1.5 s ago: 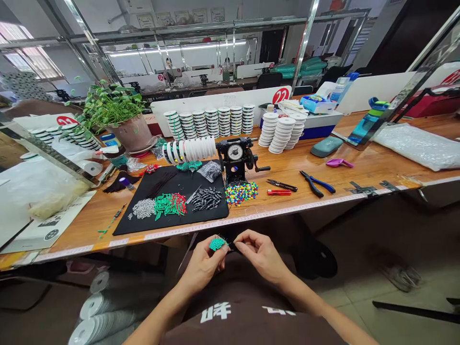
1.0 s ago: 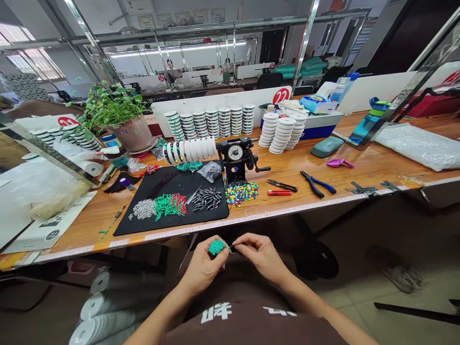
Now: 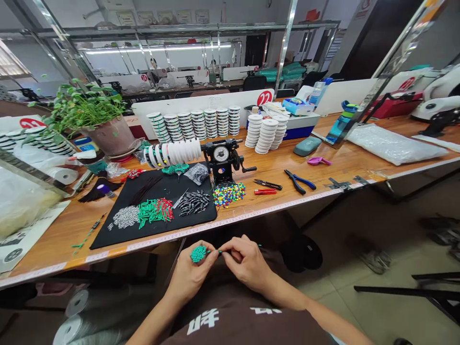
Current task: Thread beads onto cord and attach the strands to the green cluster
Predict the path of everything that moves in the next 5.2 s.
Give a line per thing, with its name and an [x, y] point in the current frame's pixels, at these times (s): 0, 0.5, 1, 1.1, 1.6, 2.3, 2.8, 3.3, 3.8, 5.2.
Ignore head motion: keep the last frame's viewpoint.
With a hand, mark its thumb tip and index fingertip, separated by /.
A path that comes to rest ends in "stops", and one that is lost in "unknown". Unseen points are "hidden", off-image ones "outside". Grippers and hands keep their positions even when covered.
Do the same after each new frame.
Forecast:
green bead cluster: [198, 254] [177, 248] [202, 247] [203, 248] [201, 251] [204, 252] [197, 256] [198, 259] [192, 262] [141, 220]
left hand: [220, 251]/[216, 259] [201, 245]/[196, 253] [216, 246]/[213, 255] [215, 246]/[212, 258] [218, 249]/[213, 260] [220, 252]/[215, 261] [217, 255]/[213, 263] [215, 254]/[212, 264] [214, 261]/[211, 267] [153, 214]/[156, 209]
right hand: [225, 253]/[220, 255] [245, 239]/[242, 240] [225, 247]/[225, 253] [229, 241]/[228, 245] [220, 244]/[222, 252] [218, 251]/[217, 255] [218, 255]/[216, 252] [226, 250]/[222, 254] [218, 260]/[219, 265] [220, 253]/[225, 262]

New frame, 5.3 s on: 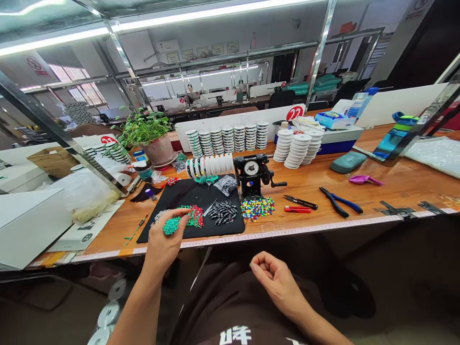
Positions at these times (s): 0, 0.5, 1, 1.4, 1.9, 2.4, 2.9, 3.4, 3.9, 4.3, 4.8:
green bead cluster: [171, 226] [217, 259] [218, 258] [222, 260] [219, 260] [219, 260] [222, 261] [221, 264] [221, 260] [232, 257] [240, 264]
thin cord with green beads: hidden [249, 268] [248, 270] [249, 264] [248, 269] [248, 269] [248, 264] [248, 259] [243, 261] [251, 260] [249, 261]
left hand: [191, 217]/[192, 215] [239, 257]/[240, 255] [241, 257]/[242, 255] [244, 260]/[245, 259] [242, 258]/[242, 256] [242, 259]/[243, 256] [245, 262]/[246, 262] [246, 257]/[248, 261] [241, 251]/[239, 262] [249, 259]/[249, 264] [256, 266]/[252, 275]
right hand: [250, 262]/[253, 273] [257, 267]/[253, 272] [257, 267]/[252, 273] [257, 265]/[254, 273] [258, 266]/[256, 278] [259, 268]/[257, 280] [255, 267]/[250, 271] [253, 264]/[248, 260] [250, 261]/[249, 263] [255, 255]/[256, 263] [247, 263]/[250, 269]

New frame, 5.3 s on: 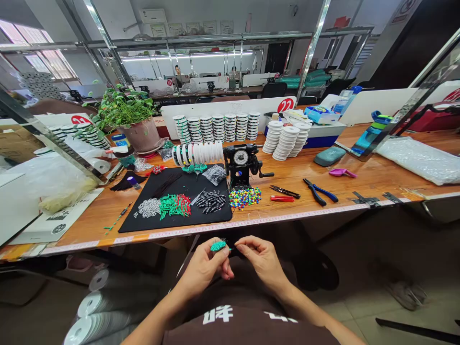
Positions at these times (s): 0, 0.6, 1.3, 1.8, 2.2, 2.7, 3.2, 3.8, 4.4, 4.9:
green bead cluster: [218, 246] [223, 250] [204, 246] [205, 248] [174, 178] [185, 183] stops
black thread snips: [285, 192] [285, 192] [285, 192] [285, 192] [285, 192] [285, 192] [284, 185] [281, 184] [252, 252] [275, 207]
thin cord with green beads: [233, 247] [233, 250] [234, 249] hidden hidden hidden [246, 254] [238, 255] [237, 255] [235, 258]
left hand: [234, 247]/[225, 257] [240, 253]/[229, 260] [229, 244]/[223, 253] [225, 248]/[222, 251] [176, 184]/[179, 182] [213, 209]/[211, 209] [244, 235]/[238, 245] [229, 239]/[226, 250] [230, 245]/[228, 254] [230, 247]/[228, 256]
right hand: [236, 245]/[234, 246] [234, 250]/[232, 255] [240, 249]/[238, 251] [235, 255]/[237, 263] [246, 239]/[246, 242] [250, 236]/[249, 237] [280, 188]/[276, 186] [283, 188]/[278, 190] [252, 244]/[253, 265] [276, 206]/[270, 201]

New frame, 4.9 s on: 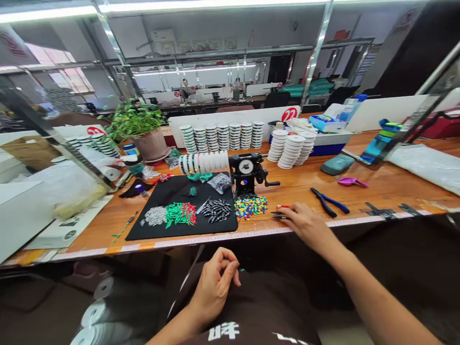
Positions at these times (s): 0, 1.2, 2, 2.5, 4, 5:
black thread snips: [283, 217] [294, 214] stops
short black cord bundle: hidden [160, 202] [152, 191] [229, 251] [240, 266] [240, 266]
left hand: [237, 258]/[235, 267] [163, 200]/[160, 200] [157, 189]/[156, 192] [234, 256]/[237, 262] [236, 260]/[232, 257] [239, 260]/[233, 257]
right hand: [284, 215]/[277, 210] [232, 264]/[235, 273] [236, 261]/[237, 269] [231, 252]/[229, 256] [245, 270]/[246, 279] [244, 272]/[248, 280]

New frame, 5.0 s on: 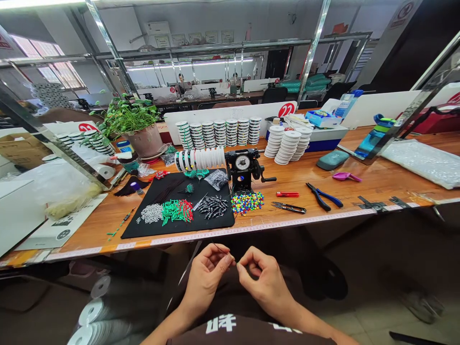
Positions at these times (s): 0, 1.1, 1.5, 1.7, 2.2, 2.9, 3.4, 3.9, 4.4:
short black cord bundle: [236, 262] [233, 255] [233, 258] [232, 255] [228, 256] [233, 258] [234, 263] [229, 269] [246, 269]
left hand: [235, 255]/[230, 253] [232, 254]/[229, 262] [230, 254]/[231, 262] [231, 256]/[232, 267] [224, 253]/[226, 260] [229, 258]/[231, 261] [234, 264]/[235, 266] [228, 265]/[224, 266] [156, 229]/[155, 232]
right hand: [240, 267]/[244, 274] [236, 253]/[241, 265] [237, 254]/[238, 255] [235, 257]/[233, 254] [232, 257]/[235, 263] [233, 260]/[231, 265] [231, 264]/[229, 268] [237, 265]/[236, 274] [246, 259]/[242, 265]

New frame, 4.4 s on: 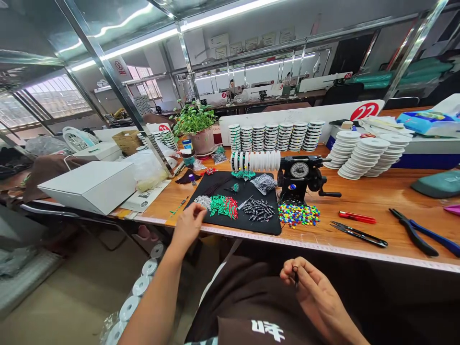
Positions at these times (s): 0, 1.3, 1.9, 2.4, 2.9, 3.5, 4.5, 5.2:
short black cord bundle: [295, 276] [308, 292] [307, 292] [303, 282] [278, 260] [274, 260] [278, 263] [271, 257]
left hand: [208, 212]/[206, 214] [256, 239]/[252, 236] [261, 245]/[254, 240] [271, 255]/[257, 253] [279, 262]/[272, 263] [282, 263]/[277, 271] [285, 268]/[277, 273] [277, 257]/[270, 266]
right hand: [297, 265]/[290, 271] [311, 275]/[305, 282] [310, 274]/[305, 280] [305, 265]/[300, 272] [284, 267]/[282, 273] [286, 266]/[278, 271] [286, 265]/[276, 267] [279, 263]/[268, 264]

